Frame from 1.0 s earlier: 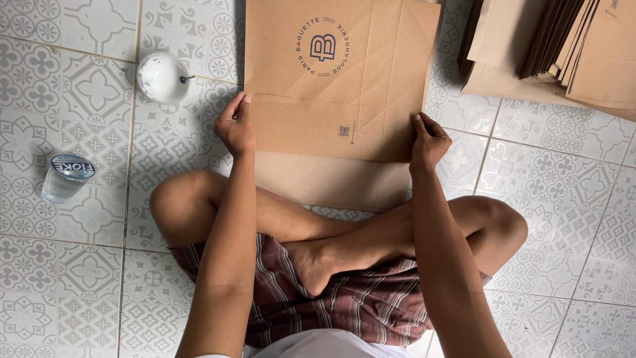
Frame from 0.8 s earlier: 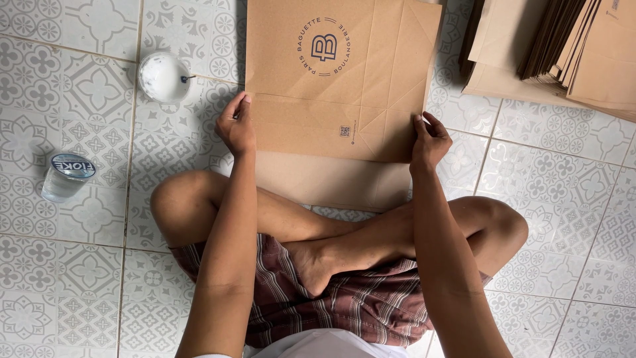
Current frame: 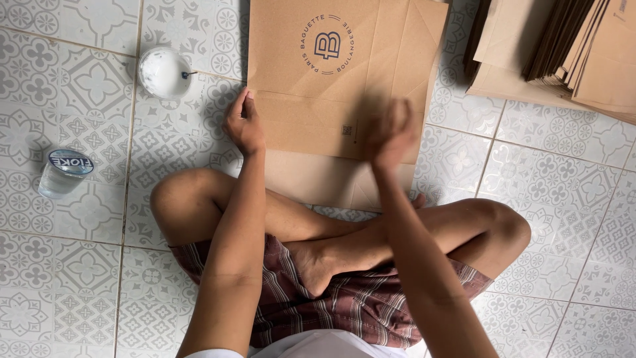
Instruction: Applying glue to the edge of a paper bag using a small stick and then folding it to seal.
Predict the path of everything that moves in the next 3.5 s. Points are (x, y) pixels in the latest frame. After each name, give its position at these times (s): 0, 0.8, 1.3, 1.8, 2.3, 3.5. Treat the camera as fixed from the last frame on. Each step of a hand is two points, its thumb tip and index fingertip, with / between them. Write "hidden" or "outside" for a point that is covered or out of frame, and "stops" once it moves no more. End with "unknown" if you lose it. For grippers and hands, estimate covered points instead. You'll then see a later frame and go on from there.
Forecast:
brown Paris Baguette paper bag: (340, 74) (338, 73) (337, 73) (340, 74) (341, 75) (335, 86)
left hand: (248, 94)/(246, 88) (248, 97)/(246, 90) (247, 96)/(245, 89) (376, 146)/(376, 116) (284, 110)/(271, 83) (251, 121)/(240, 108)
right hand: (382, 115)/(400, 92) (327, 128)/(329, 103) (381, 129)/(394, 105) (381, 131)/(394, 106) (381, 129)/(394, 106) (415, 133)/(419, 132)

